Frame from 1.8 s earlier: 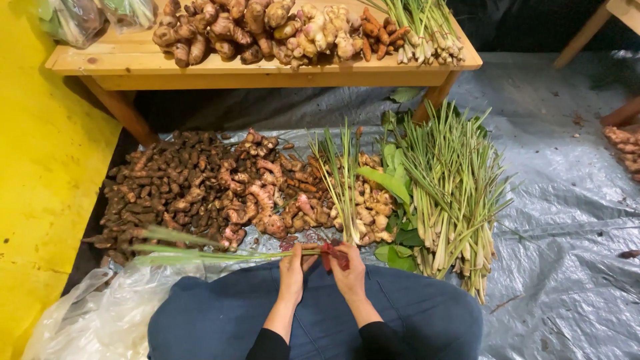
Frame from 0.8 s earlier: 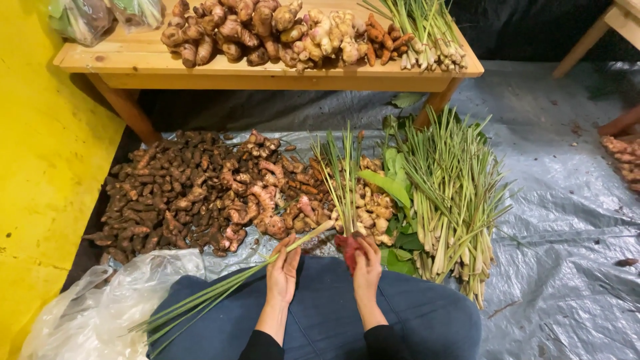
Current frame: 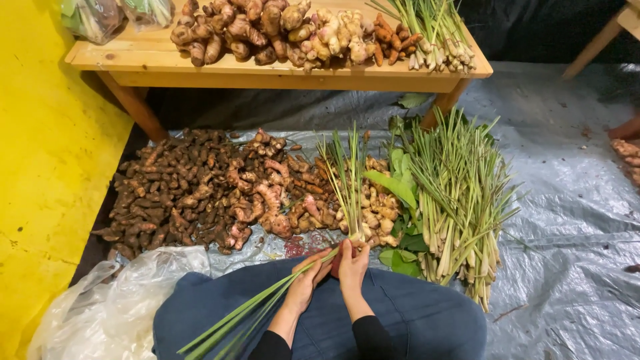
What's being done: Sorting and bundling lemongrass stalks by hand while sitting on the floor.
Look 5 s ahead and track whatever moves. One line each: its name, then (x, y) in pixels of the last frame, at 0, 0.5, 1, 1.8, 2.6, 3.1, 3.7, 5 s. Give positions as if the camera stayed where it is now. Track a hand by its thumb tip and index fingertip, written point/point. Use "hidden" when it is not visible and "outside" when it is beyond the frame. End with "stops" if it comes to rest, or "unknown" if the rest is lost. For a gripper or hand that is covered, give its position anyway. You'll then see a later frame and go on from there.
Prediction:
red cloth: (336, 262) (329, 261) (329, 264) (336, 265) (347, 266) (363, 269) (395, 264) (342, 286)
long-leaved lemongrass stalks: (275, 288) (262, 281) (251, 250) (252, 214) (354, 184) (356, 185) (356, 185) hidden
left hand: (320, 260)/(329, 253) (312, 255)/(314, 253) (305, 255)/(306, 248) (303, 247)/(308, 242) (359, 226)/(346, 211) (349, 223)/(343, 210) (348, 243)/(338, 228) (316, 251)/(318, 247)
right hand: (346, 242)/(351, 244) (341, 246)/(358, 235) (349, 247)/(345, 245) (346, 254)/(347, 241) (361, 241)/(367, 234) (393, 241)/(395, 240) (425, 243)/(436, 238) (338, 260)/(333, 252)

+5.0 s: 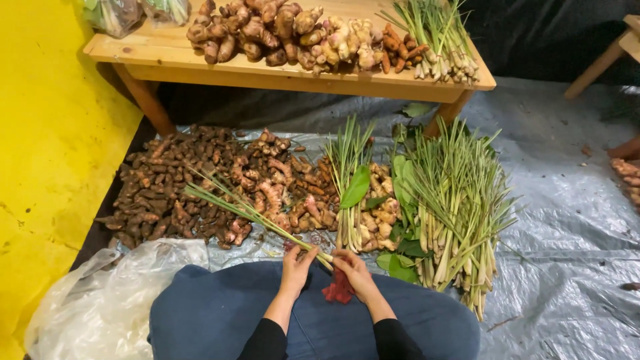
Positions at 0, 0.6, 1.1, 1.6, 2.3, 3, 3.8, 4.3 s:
red cloth: (338, 287) (325, 266) (337, 266) (333, 265) (331, 266) (339, 268) (358, 265) (357, 261)
thin lemongrass stalks: (262, 220) (255, 241) (250, 248) (256, 252) (259, 246) (275, 211) (388, 185) (375, 187)
broad green leaf: (355, 187) (355, 187) (355, 187) (355, 187) (355, 187) (355, 187) (369, 183) (355, 184)
left hand: (315, 251)/(316, 247) (314, 256)/(311, 260) (303, 249)/(302, 247) (314, 252)/(312, 250) (313, 252)/(313, 251) (327, 251)/(329, 249) (359, 208)/(356, 211) (343, 211)/(338, 197)
right hand: (336, 261)/(331, 254) (326, 266)/(323, 247) (344, 253)/(343, 247) (333, 264)/(332, 249) (331, 264)/(331, 249) (348, 256)/(345, 251) (368, 246)/(364, 247) (362, 244)/(362, 248)

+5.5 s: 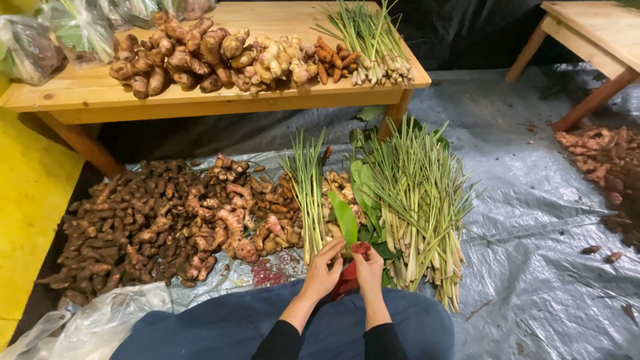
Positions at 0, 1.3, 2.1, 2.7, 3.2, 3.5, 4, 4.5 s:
red cloth: (350, 272) (374, 268) (344, 282) (330, 276) (309, 274) (321, 277) (323, 277) (330, 281)
thick lemongrass stalks: hidden hidden (356, 196) (264, 219) (248, 228) (245, 232) (242, 252) (245, 269)
left hand: (340, 261)/(345, 243) (327, 271)/(329, 254) (323, 262)/(324, 249) (300, 262)/(295, 253) (299, 270)/(292, 258) (297, 264)/(288, 254) (297, 263)/(291, 262) (302, 264)/(297, 266)
right hand: (353, 251)/(353, 244) (383, 244)/(395, 241) (343, 266)/(343, 252) (340, 263)/(333, 247) (309, 282)/(308, 266) (327, 266)/(326, 258) (324, 274)/(327, 262) (325, 285)/(335, 258)

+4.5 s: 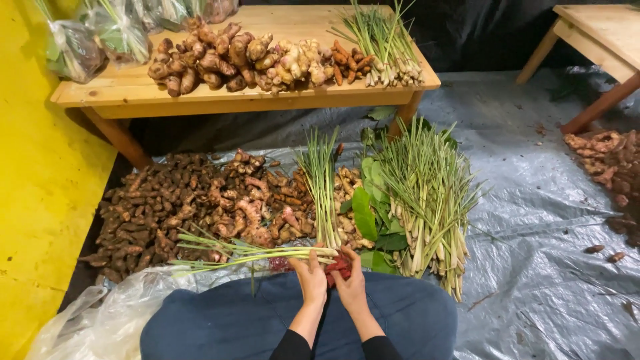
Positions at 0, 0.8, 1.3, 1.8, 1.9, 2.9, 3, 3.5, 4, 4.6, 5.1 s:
red cloth: (339, 269) (348, 266) (333, 276) (343, 277) (342, 276) (342, 277) (343, 278) (341, 261) (333, 249) (335, 248) (402, 258)
thick lemongrass stalks: (260, 254) (276, 234) (284, 210) (316, 203) (316, 200) (315, 197) (313, 198) (331, 185) (328, 190) (323, 191) (324, 195)
left hand: (313, 252)/(308, 254) (321, 250)/(312, 238) (323, 250)/(317, 241) (292, 226)/(289, 215) (294, 211)/(289, 199) (286, 184)/(286, 179) (277, 176)/(277, 170) (275, 246)/(277, 249) (288, 272)/(283, 255) (323, 248)/(314, 233) (317, 240)/(314, 222)
right hand: (334, 272)/(344, 248) (362, 252)/(352, 252) (330, 271)/(331, 253) (344, 264)/(341, 252) (343, 263)/(340, 252) (345, 262)/(340, 253) (345, 264)/(341, 256) (342, 235)/(340, 233) (338, 228)/(337, 224) (335, 234)/(336, 230) (411, 238)/(415, 241)

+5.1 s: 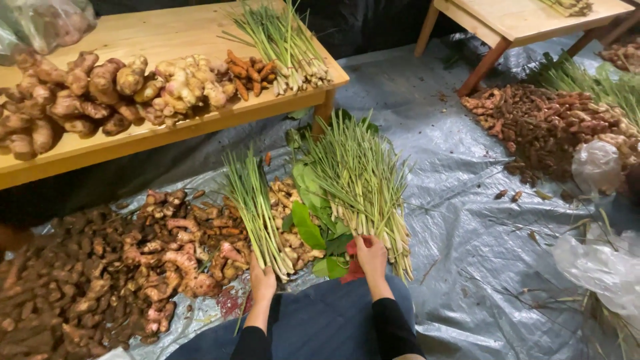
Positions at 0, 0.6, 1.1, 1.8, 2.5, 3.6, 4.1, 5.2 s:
red cloth: (355, 260) (370, 254) (370, 259) (363, 243) (362, 260) (281, 293) (291, 270) (268, 314)
forked lemongrass stalk: hidden hidden hidden (351, 202) (351, 203) (295, 229) (296, 240) (242, 219)
left hand: (267, 268)/(259, 249) (277, 274)/(254, 257) (279, 278)/(257, 263) (283, 287)/(273, 272) (288, 295)/(282, 281) (277, 297)/(282, 285) (275, 308)/(278, 306) (248, 297)/(252, 285)
right hand: (359, 238)/(362, 239) (372, 239)/(392, 229) (370, 238)/(376, 237) (358, 215)/(366, 215) (353, 241)/(357, 244) (283, 306)/(282, 292) (298, 264)/(298, 256) (266, 303)/(265, 295)

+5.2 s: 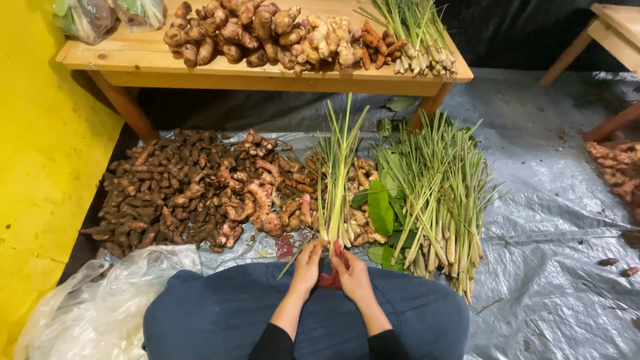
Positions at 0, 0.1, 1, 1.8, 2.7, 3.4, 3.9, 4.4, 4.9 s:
red cloth: (332, 270) (339, 264) (389, 256) (402, 251) (379, 240) (376, 240) (402, 231) (376, 250) (394, 254)
forked lemongrass stalk: (340, 180) (344, 179) (347, 191) hidden hidden hidden hidden hidden hidden
single pale lemongrass stalk: hidden hidden (424, 198) (431, 191) (382, 199) (380, 233) (371, 234) (392, 194) (389, 239)
left hand: (319, 249)/(324, 241) (310, 243)/(310, 240) (316, 263)/(320, 255) (335, 231)/(328, 213) (359, 242)/(360, 237) (352, 276)/(353, 275) (331, 265)/(340, 263) (362, 246)/(367, 238) (342, 271)/(351, 271)
right hand: (334, 260)/(334, 254) (342, 248)/(344, 247) (400, 229)/(405, 234) (406, 229)/(410, 228) (399, 228)/(392, 222) (384, 234)/(392, 227) (420, 225)/(431, 220) (396, 234)/(382, 222) (405, 229)/(397, 224)

